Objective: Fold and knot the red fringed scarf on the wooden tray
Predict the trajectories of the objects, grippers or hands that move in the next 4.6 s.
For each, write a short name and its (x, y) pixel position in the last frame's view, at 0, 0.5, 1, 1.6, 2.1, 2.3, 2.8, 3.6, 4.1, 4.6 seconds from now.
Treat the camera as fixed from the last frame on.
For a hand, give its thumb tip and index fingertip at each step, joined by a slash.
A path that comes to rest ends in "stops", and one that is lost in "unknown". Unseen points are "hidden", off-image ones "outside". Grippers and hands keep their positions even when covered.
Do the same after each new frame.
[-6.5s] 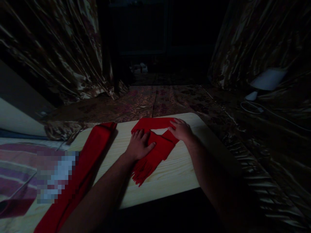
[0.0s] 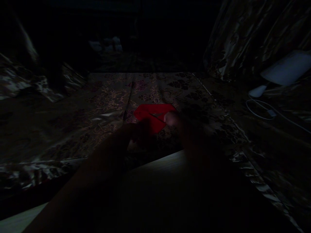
red fringed scarf: hidden hidden hidden outside outside outside outside outside (23, 177) outside

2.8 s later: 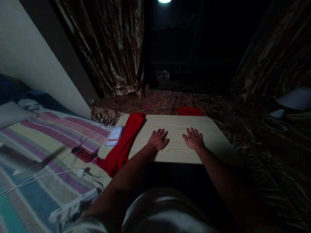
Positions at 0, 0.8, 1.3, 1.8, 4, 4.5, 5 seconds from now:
red fringed scarf: (124, 142) (122, 140) (135, 120) (126, 135) (158, 134) (170, 125) (172, 144)
left hand: (169, 139)/(168, 132) (144, 122)/(140, 123) (136, 121)/(133, 123) (143, 121)/(142, 122) (142, 134)/(143, 132) (144, 134)/(143, 132) (144, 133)/(142, 135)
right hand: (184, 134)/(188, 129) (188, 134)/(188, 132) (188, 135)/(188, 132) (188, 135)/(188, 133) (175, 116)/(175, 118) (199, 103)/(188, 101) (186, 117)/(186, 118)

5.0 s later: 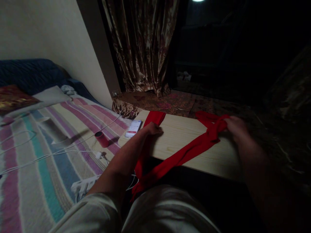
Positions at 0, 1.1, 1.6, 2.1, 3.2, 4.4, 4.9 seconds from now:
red fringed scarf: (192, 149) (197, 136) (207, 115) (194, 139) (197, 141) (192, 141) (192, 139)
left hand: (161, 132)/(158, 133) (172, 146)/(172, 142) (154, 108)/(155, 106) (163, 121)/(164, 122) (166, 130)/(164, 123) unknown
right hand: (211, 123)/(210, 124) (237, 129)/(238, 125) (288, 106)/(290, 104) (223, 134)/(224, 132) unknown

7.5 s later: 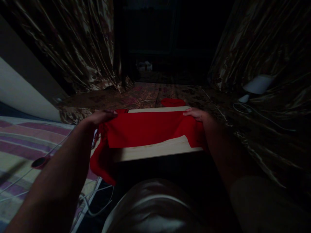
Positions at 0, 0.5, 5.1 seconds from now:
red fringed scarf: (151, 127) (159, 127) (153, 126)
left hand: (117, 117)/(115, 117) (139, 126)/(139, 121) (113, 104)/(118, 102)
right hand: (181, 116)/(182, 116) (177, 118)/(178, 118) (178, 137)/(179, 136)

